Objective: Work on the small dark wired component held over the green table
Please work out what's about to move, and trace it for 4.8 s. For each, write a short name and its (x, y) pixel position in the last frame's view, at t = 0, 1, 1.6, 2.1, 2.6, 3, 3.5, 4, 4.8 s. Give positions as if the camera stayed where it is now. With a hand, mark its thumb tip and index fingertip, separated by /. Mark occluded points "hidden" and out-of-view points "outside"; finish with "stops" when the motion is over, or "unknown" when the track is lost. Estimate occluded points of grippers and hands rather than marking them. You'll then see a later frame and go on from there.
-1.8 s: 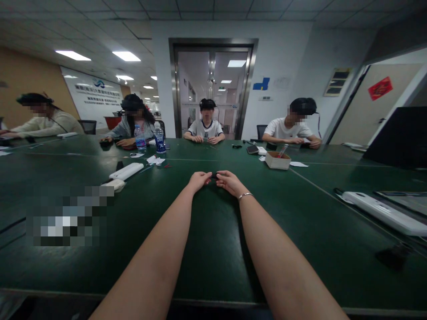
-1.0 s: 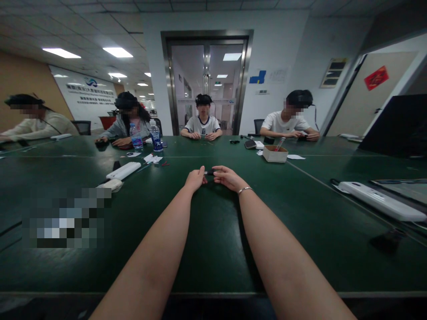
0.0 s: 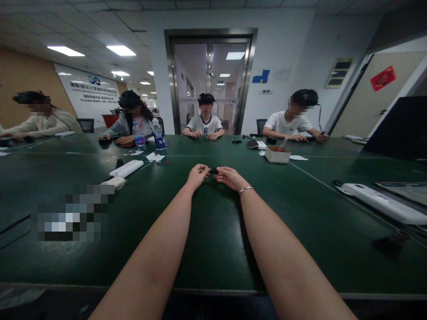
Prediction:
left hand: (209, 168)/(208, 169) (210, 166)/(208, 175) (209, 167)/(207, 178) (212, 170)/(209, 172) stops

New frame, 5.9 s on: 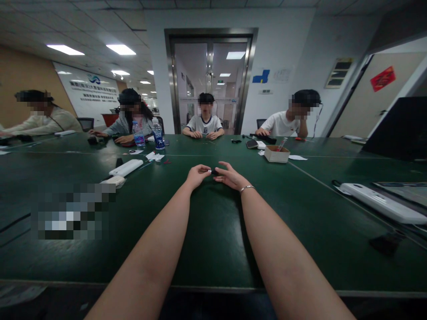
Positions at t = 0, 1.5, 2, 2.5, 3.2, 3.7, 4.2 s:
left hand: (212, 173)/(210, 169) (211, 172)/(209, 169) (211, 172)/(209, 169) (211, 171)/(209, 169) (209, 165)/(208, 178) (207, 167)/(210, 171) (208, 170)/(210, 170)

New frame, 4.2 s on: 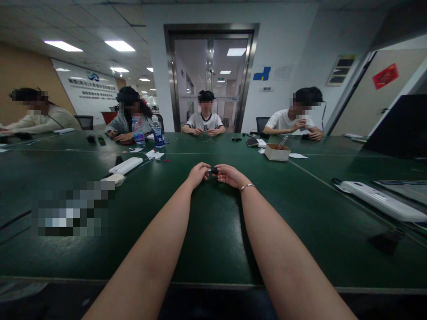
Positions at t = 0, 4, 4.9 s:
small black wired component: (213, 170) (86, 242) (86, 242)
small black wired component: hidden (255, 195) (212, 171)
left hand: (208, 168)/(210, 168) (107, 200)/(94, 188) (212, 170)/(214, 167)
right hand: (217, 170)/(215, 167) (252, 195)/(251, 191) (209, 174)/(210, 171)

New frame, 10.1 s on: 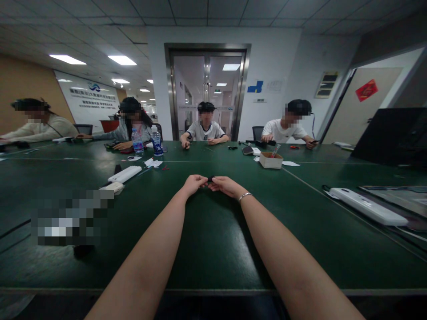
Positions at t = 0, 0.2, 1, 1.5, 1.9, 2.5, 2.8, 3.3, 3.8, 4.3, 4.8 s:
left hand: (210, 179)/(207, 182) (210, 178)/(207, 182) (204, 170)/(204, 184) (204, 174)/(202, 171) (206, 178)/(203, 171) (205, 172)/(206, 176) (206, 178)/(205, 170) (207, 175)/(206, 174) stops

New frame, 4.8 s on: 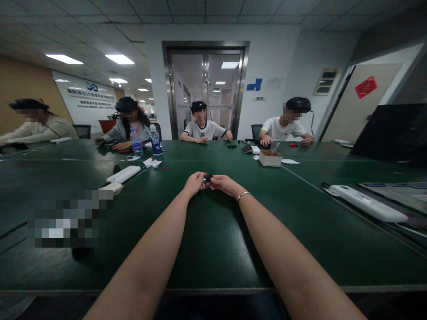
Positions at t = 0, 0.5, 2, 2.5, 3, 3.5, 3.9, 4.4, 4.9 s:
left hand: (205, 173)/(207, 175) (208, 177)/(208, 175) (210, 180)/(206, 177) (210, 181)/(207, 175) (207, 173)/(206, 175) (209, 176)/(206, 173) (209, 176)/(207, 175) (208, 174)/(205, 180) (206, 173)/(203, 184)
right hand: (209, 180)/(208, 181) (210, 180)/(209, 181) (212, 177)/(213, 172) (211, 175)/(212, 179) (209, 180)/(210, 174) (210, 176)/(211, 176) (212, 174)/(212, 178) (211, 176)/(210, 177) (210, 178)/(209, 174)

